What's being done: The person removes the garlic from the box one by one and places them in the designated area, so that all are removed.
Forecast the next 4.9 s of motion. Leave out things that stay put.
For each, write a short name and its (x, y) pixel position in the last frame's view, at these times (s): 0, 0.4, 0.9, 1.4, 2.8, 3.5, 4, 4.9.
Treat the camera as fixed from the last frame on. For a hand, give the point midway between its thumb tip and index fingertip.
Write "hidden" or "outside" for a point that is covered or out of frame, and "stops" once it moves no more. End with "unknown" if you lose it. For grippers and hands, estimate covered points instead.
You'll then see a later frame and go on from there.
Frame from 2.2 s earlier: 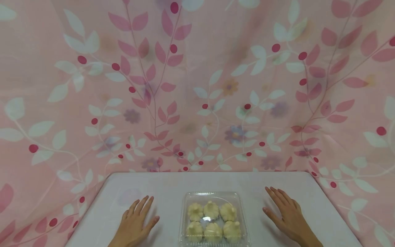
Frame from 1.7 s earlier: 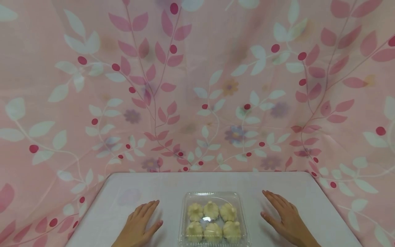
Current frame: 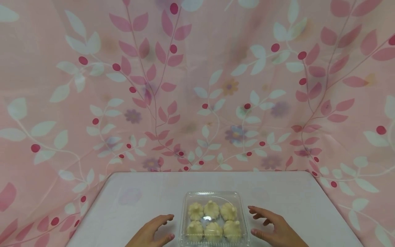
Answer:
left hand: (172, 226) (174, 229) (174, 231) (176, 233) (180, 238) stops
right hand: (250, 218) (248, 221) (247, 226) (247, 228) (247, 229) stops

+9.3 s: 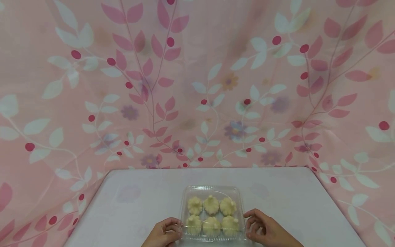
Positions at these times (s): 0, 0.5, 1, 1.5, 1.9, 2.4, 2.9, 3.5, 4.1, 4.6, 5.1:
clear plastic clamshell box: (212, 215) (212, 217) (212, 217) (212, 216) (211, 215) (211, 209) (212, 206) (212, 204) (212, 207) stops
right hand: (246, 224) (247, 228) (245, 228) (249, 217) (247, 202) (244, 187) (242, 182) (240, 181) (238, 186) (238, 190) (240, 191)

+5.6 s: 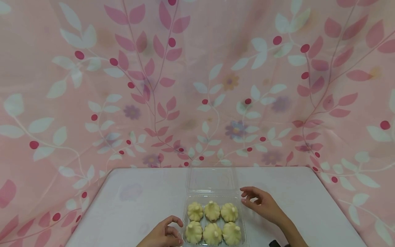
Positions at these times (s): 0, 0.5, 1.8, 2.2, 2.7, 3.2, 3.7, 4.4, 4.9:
garlic bulb: (231, 233) (231, 233) (231, 233) (231, 233) (232, 233) (233, 233) (235, 231) (244, 219) (253, 211)
right hand: (241, 197) (240, 211) (239, 228) (237, 229) (237, 230) (238, 228) (242, 224) (253, 213) (262, 205)

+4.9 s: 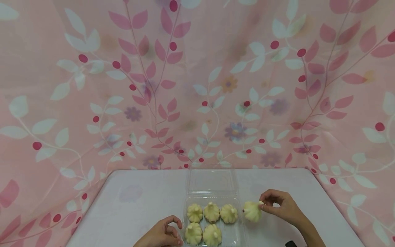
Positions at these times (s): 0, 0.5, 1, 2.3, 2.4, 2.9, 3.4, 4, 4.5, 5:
garlic bulb: (252, 211) (255, 205) (258, 201) (260, 199) stops
right hand: (261, 206) (264, 200) (265, 196) (265, 194) (265, 193) (267, 191) (262, 193) (254, 199) (248, 203) (242, 209)

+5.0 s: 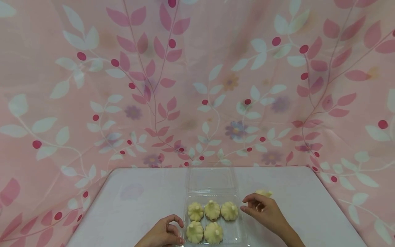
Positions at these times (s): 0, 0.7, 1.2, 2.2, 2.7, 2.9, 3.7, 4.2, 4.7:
right hand: (243, 207) (233, 215) (229, 221) (220, 230) (216, 233) (215, 234) (215, 231) (216, 228) (218, 225)

